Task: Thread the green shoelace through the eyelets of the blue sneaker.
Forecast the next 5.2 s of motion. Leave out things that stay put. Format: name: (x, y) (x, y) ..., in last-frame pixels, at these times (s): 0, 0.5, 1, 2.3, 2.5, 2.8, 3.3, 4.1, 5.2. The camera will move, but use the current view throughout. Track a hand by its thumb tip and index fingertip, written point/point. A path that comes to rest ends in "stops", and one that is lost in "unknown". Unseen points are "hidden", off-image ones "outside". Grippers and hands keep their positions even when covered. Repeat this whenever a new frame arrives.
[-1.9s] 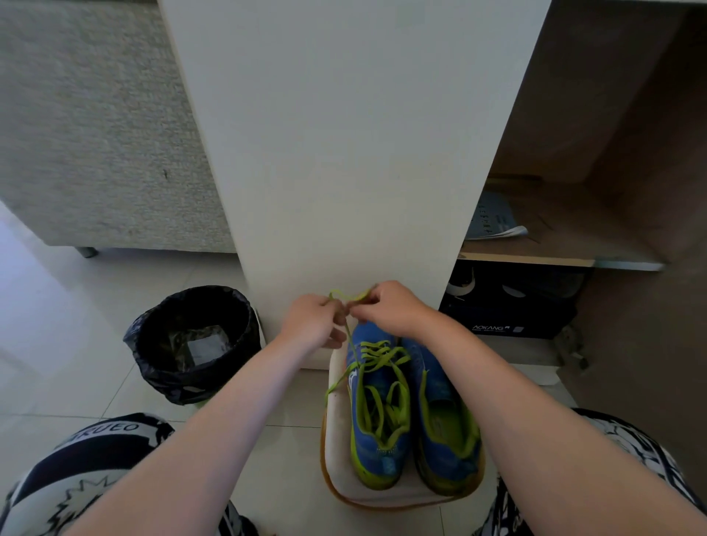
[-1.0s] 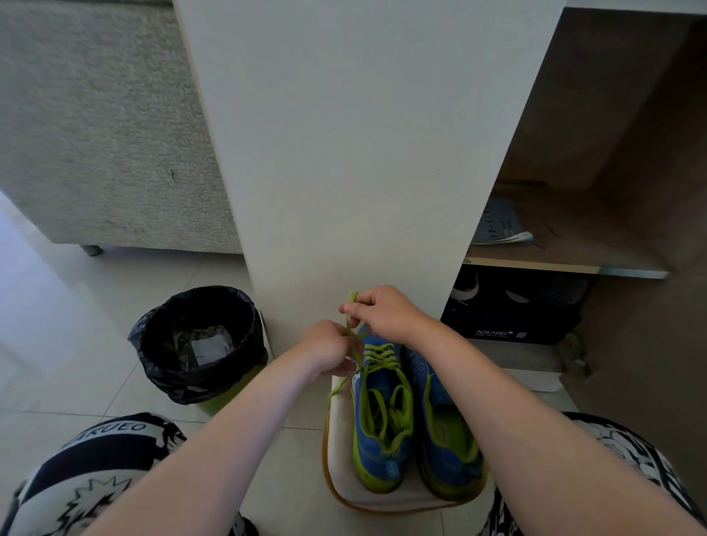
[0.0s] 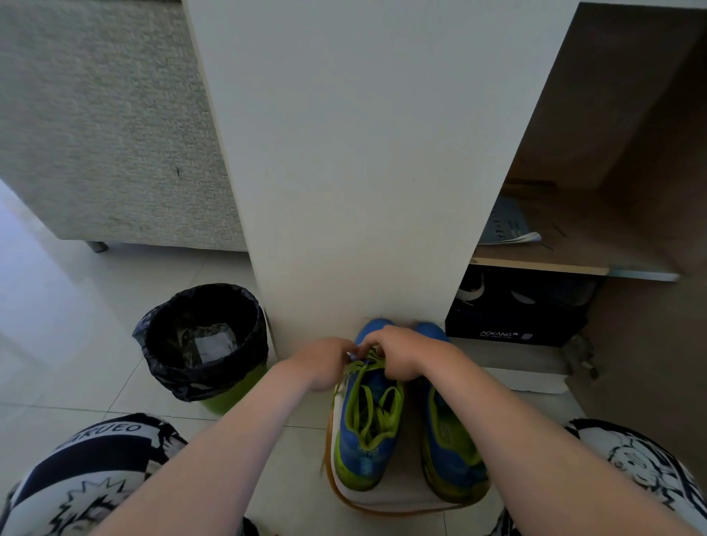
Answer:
green shoelace, partly laced: (362, 365) (365, 365) (352, 367) (372, 352) (375, 353) (373, 353) (378, 355) (378, 361) (400, 360)
left hand: (339, 364)/(356, 352) (356, 368)/(351, 368) (338, 360)/(340, 362) (369, 264)/(379, 273) (389, 279)/(393, 296) (370, 276)/(369, 291) (375, 316)/(394, 293) (371, 341)/(374, 351) (393, 356)/(393, 362)
right hand: (391, 367)/(356, 355) (394, 367)/(359, 359) (360, 356)/(367, 365) (387, 301)/(386, 283) (389, 297)/(374, 270) (400, 291)/(389, 301) (388, 324)/(396, 333) (387, 348)/(394, 350) (416, 374)/(419, 374)

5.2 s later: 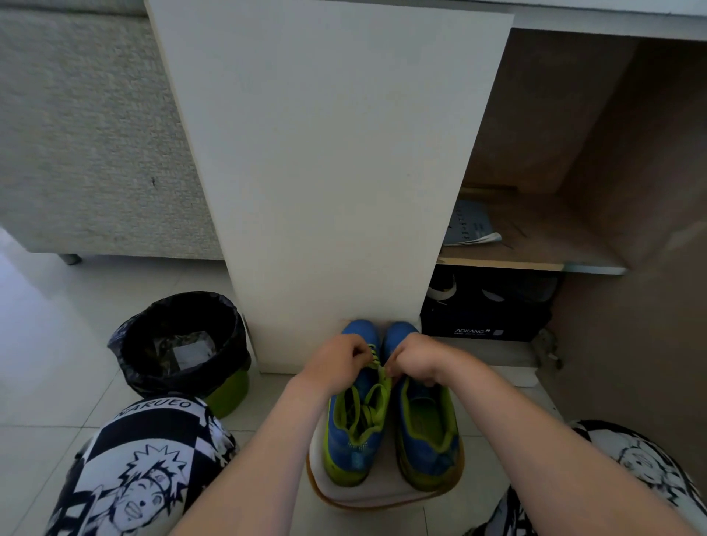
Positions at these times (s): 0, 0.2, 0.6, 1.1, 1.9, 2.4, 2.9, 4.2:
green shoelace, partly laced: (373, 358) (373, 358) (372, 358) (369, 360) (388, 341) (367, 359) (385, 341) (364, 359)
left hand: (366, 354)/(367, 360) (366, 366)/(370, 372) (366, 372)/(374, 372) (370, 372)/(373, 365) (390, 354)/(381, 366) (376, 323)/(386, 321) (395, 346)/(387, 357) (351, 353)/(342, 318)
right hand: (390, 371)/(393, 371) (389, 370)/(390, 371) (387, 370)/(392, 370) (383, 364)/(391, 377) (404, 312)/(401, 317) (379, 349)/(389, 363) (395, 297)/(393, 313) (371, 304)/(359, 324)

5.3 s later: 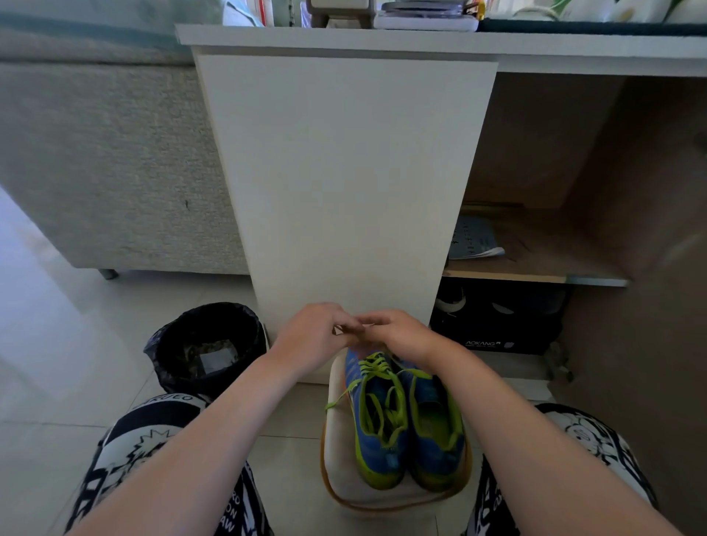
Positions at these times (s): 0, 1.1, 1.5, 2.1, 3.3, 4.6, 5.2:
blue sneaker with green lining: (378, 411) (377, 412) (378, 412) (378, 411) (376, 412) (362, 413) (360, 411)
green shoelace, partly laced: (373, 366) (366, 367) (364, 366) (363, 368) (363, 366) (336, 393) (342, 366)
left hand: (362, 336)/(367, 330) (354, 391)/(356, 401) (351, 391)/(358, 393) (356, 388)/(356, 390) (347, 356)/(351, 355) (321, 390)/(322, 395) (333, 327)/(340, 331)
right hand: (360, 338)/(345, 331) (373, 373)/(375, 381) (365, 380)/(369, 384) (363, 379)/(376, 389) (339, 321)/(339, 325) (340, 368)/(348, 378) (343, 359)/(352, 370)

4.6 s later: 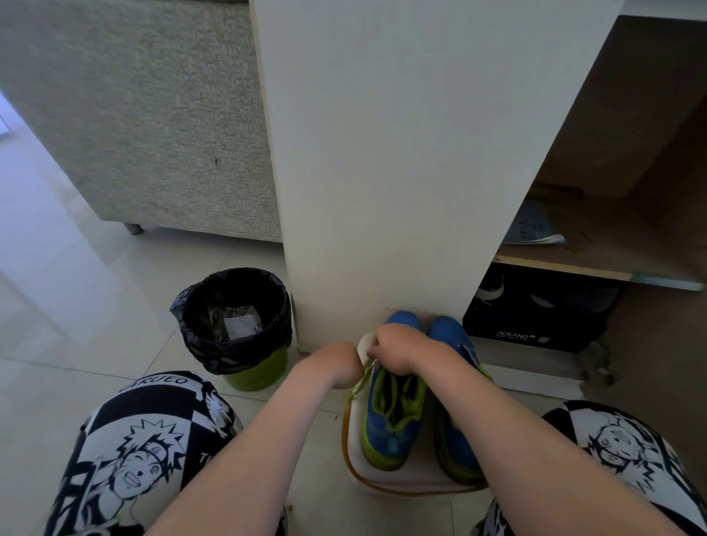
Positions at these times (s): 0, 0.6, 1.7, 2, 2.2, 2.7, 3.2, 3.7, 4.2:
green shoelace, partly laced: (367, 374) (378, 347) (398, 348) (403, 348) (404, 350) (400, 349) (404, 352) (406, 351) (415, 350)
left hand: (352, 369)/(351, 374) (371, 305)/(379, 310) (365, 284)/(370, 284) (392, 303)/(401, 303) (405, 309)/(408, 308) (339, 321)/(340, 309) (400, 331)/(411, 334) (394, 327)/(392, 335) (410, 347)/(406, 352)
right hand: (374, 349)/(382, 360) (379, 340)/(389, 353) (416, 334)/(414, 332) (411, 328)/(409, 295) (406, 322)/(395, 317) (423, 338)/(419, 354) (406, 333)/(421, 347) (411, 369)/(434, 376) (431, 367)/(434, 370)

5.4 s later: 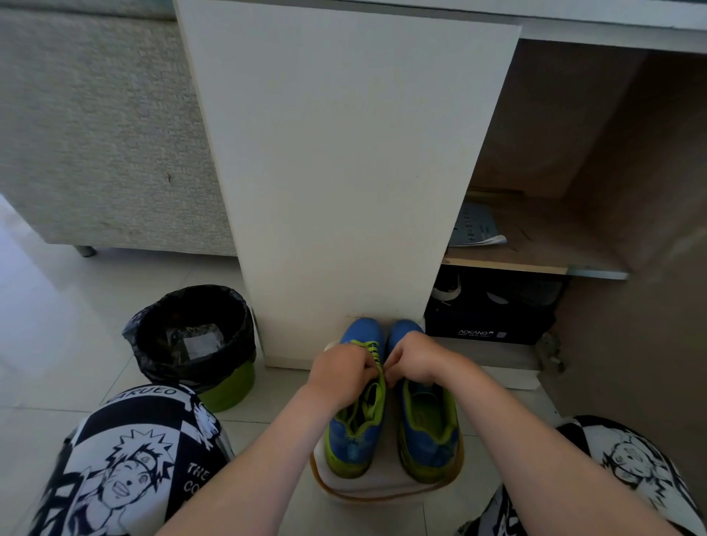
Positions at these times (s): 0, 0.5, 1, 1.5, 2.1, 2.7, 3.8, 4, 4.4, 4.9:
green shoelace, partly laced: (371, 351) (390, 346) (366, 356) (390, 330) (369, 355) (370, 355) (376, 355) stops
loose green shoelace: (355, 412) (355, 412) (355, 412) (355, 412) (355, 412) (355, 412) (355, 412) (367, 400) (382, 368) (397, 314)
left hand: (375, 365)/(370, 368) (385, 352)/(386, 349) (392, 301)/(380, 321) (388, 354)/(390, 358) (352, 368)/(357, 365) (340, 311)/(323, 332) (366, 358)/(370, 363) (358, 386)/(357, 376) (357, 345)/(358, 347) (376, 302)/(388, 310)
right hand: (388, 382)/(381, 376) (409, 319)/(407, 327) (383, 356)/(384, 363) (391, 307)/(391, 325) (388, 315)/(380, 325) (394, 300)/(386, 314) (382, 344)/(372, 335) (381, 388)/(383, 382) (383, 324)/(387, 340) (393, 325)/(396, 330)

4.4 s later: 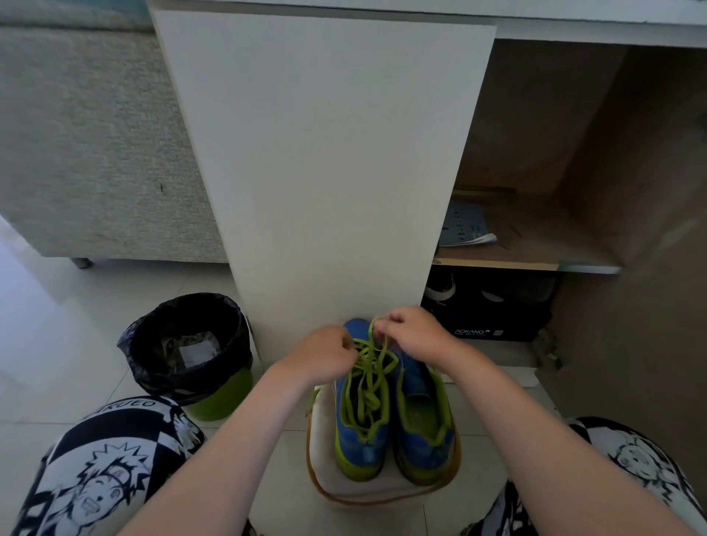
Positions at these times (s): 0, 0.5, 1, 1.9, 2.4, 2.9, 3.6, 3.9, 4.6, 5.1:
blue sneaker with green lining: (362, 404) (362, 404) (362, 404) (362, 404) (362, 404) (362, 404) (363, 399) (361, 403) (331, 401) (346, 402)
blue sneaker with green lining, unlaced: (421, 407) (421, 407) (421, 407) (421, 407) (421, 407) (421, 407) (423, 401) (419, 405) (403, 402) (404, 412)
loose green shoelace: (372, 370) (390, 316) (343, 319) (429, 326) (428, 268) (459, 286) (424, 321) (407, 324) (402, 330) (411, 341)
left hand: (349, 349)/(350, 350) (366, 304)/(378, 312) (330, 279)/(333, 280) (434, 350)/(427, 361) (417, 262)/(423, 274) (451, 312)/(439, 310) (376, 382)/(379, 345) (353, 385)/(380, 347) (327, 369)/(356, 344) (336, 369)/(357, 352)
right hand: (374, 326)/(378, 342) (384, 327)/(386, 332) (366, 338)/(360, 352) (419, 296)/(409, 276) (419, 301)/(410, 309) (464, 317)/(456, 325) (419, 350)/(422, 352) (417, 369)/(399, 330) (406, 362)/(388, 337) (422, 377)/(392, 350)

